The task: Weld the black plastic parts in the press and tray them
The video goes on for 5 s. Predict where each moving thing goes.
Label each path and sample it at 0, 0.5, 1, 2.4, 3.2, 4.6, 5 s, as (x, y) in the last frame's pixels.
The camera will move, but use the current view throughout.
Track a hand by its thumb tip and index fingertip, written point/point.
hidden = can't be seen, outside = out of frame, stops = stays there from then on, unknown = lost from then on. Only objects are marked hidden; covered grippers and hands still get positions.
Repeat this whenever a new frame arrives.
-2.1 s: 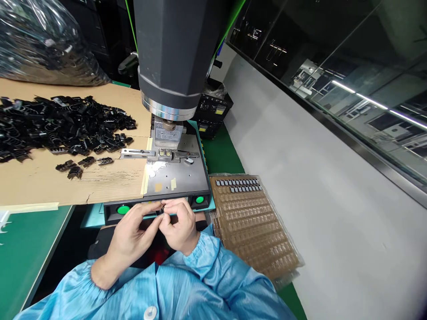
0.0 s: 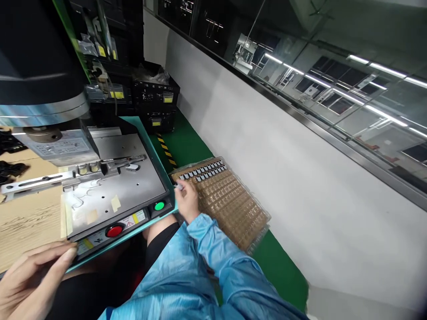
black and white plastic part: (179, 187) (196, 179) hidden (195, 179) stops
black plastic part: outside outside outside outside outside outside (117, 184)
right hand: (177, 189)/(177, 181) (195, 182)/(196, 178) (192, 176)/(192, 176) (113, 175)/(105, 169) (102, 178)/(91, 163) outside (121, 185)/(115, 183)

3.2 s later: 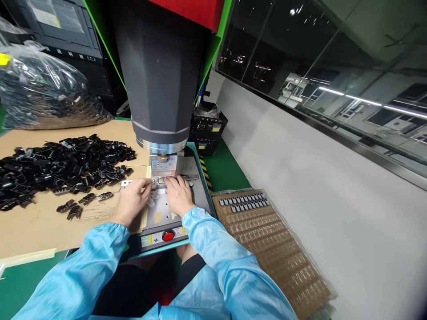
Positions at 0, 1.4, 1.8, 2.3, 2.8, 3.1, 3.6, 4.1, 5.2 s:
black plastic part: (75, 212) (99, 211) (108, 212) (141, 189) (160, 182) stops
black plastic part: (105, 196) (103, 196) (177, 199) (175, 183) (166, 182) stops
left hand: (152, 184)/(152, 184) (96, 215)/(106, 207) (108, 211)/(104, 206) (141, 194)/(140, 188) (162, 186)/(162, 179) (158, 189)/(155, 177) (119, 242)/(128, 213) (128, 236)/(127, 211) (129, 226)/(129, 208)
right hand: (168, 191)/(165, 178) (110, 197)/(108, 195) (179, 201)/(175, 197) (175, 186)/(173, 181) (167, 186)/(166, 179) (174, 192)/(175, 178) (206, 226)/(202, 209) (198, 206)/(197, 199) (185, 187)/(189, 180)

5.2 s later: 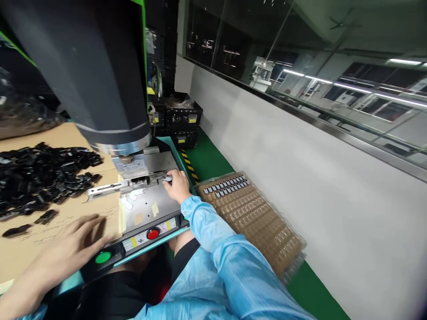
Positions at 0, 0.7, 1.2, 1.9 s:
black plastic part: (135, 181) (131, 177) (138, 215) (139, 220)
black plastic part: (143, 180) (142, 176) (146, 213) (147, 218)
left hand: (106, 233)/(103, 215) (140, 181)/(135, 179) (140, 223)/(135, 213) (141, 228)/(136, 217)
right hand: (163, 181)/(166, 173) (140, 179)/(143, 173) (146, 220)/(144, 207) (144, 225)/(146, 212)

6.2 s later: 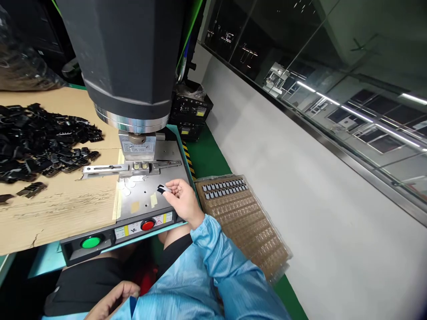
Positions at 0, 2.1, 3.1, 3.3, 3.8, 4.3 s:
black and white plastic part: (162, 189) (176, 179) stops
right hand: (163, 193)/(166, 186) (175, 182)/(178, 178) (144, 184)/(141, 179) (151, 181)/(146, 172) (151, 167)/(147, 165) (148, 174)/(142, 163)

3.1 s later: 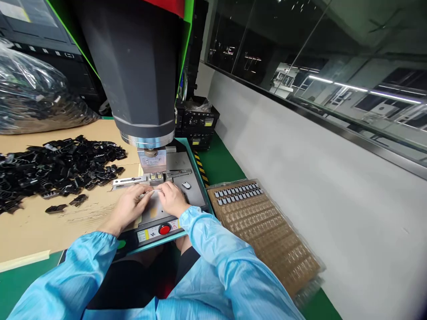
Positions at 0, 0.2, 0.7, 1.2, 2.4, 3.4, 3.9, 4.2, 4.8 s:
black plastic part: (56, 209) (56, 209) (56, 209) (56, 209) (67, 205) (153, 179) stops
black plastic part: (79, 200) (79, 200) (79, 200) (79, 200) (111, 194) (160, 178) stops
left hand: (152, 194)/(153, 192) (145, 187)/(145, 185) (153, 184)/(154, 183) (153, 187)/(157, 179) (74, 207)/(77, 203) (146, 191)/(142, 178) unknown
right hand: (159, 193)/(156, 189) (165, 190)/(160, 183) (164, 178)/(161, 176) (162, 184)/(156, 175) (119, 195)/(114, 191) (171, 190)/(170, 176) (195, 220)/(194, 203) (194, 221)/(194, 203) (195, 210)/(193, 199)

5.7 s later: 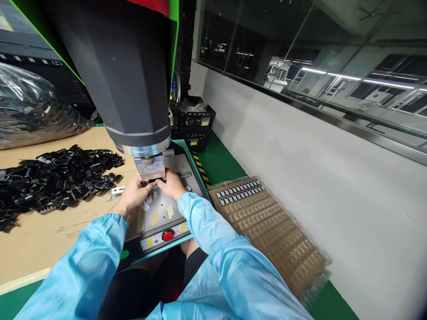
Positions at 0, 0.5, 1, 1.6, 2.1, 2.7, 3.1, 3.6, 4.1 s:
black plastic part: (148, 181) (156, 219) (158, 230) (154, 235) (156, 238) (177, 248) (218, 227) (229, 212) (231, 211)
black plastic part: (158, 180) (164, 215) (166, 226) (171, 226) (168, 231) (181, 251) (221, 229) (227, 212) (226, 212)
left hand: (159, 183)/(153, 184) (160, 225)/(156, 213) (163, 235)/(159, 222) (153, 232)/(158, 223) (155, 234)/(162, 221) (173, 251)/(169, 245) (184, 272)/(182, 267) (187, 275)/(185, 274) (187, 277)/(185, 275)
right hand: (157, 180)/(159, 174) (164, 221)/(163, 208) (164, 230)/(166, 216) (172, 224)/(170, 211) (171, 226)/(167, 216) (169, 259)/(172, 240) (213, 231)/(213, 223) (225, 215)/(227, 210) (231, 215)/(233, 208)

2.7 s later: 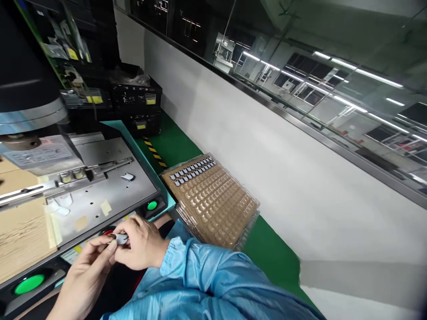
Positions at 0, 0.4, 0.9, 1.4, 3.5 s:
black plastic part: (116, 238) (169, 203) (184, 188) (187, 186) (181, 185)
black plastic part: (123, 239) (172, 204) (181, 188) stops
left hand: (114, 243)/(111, 239) (135, 257)/(135, 253) (139, 258)/(140, 258) (139, 259)/(139, 259) (42, 207)/(61, 203)
right hand: (113, 253)/(114, 233) (167, 209)/(166, 201) (182, 191)/(184, 187) (188, 189)/(189, 184) (95, 182)/(98, 182)

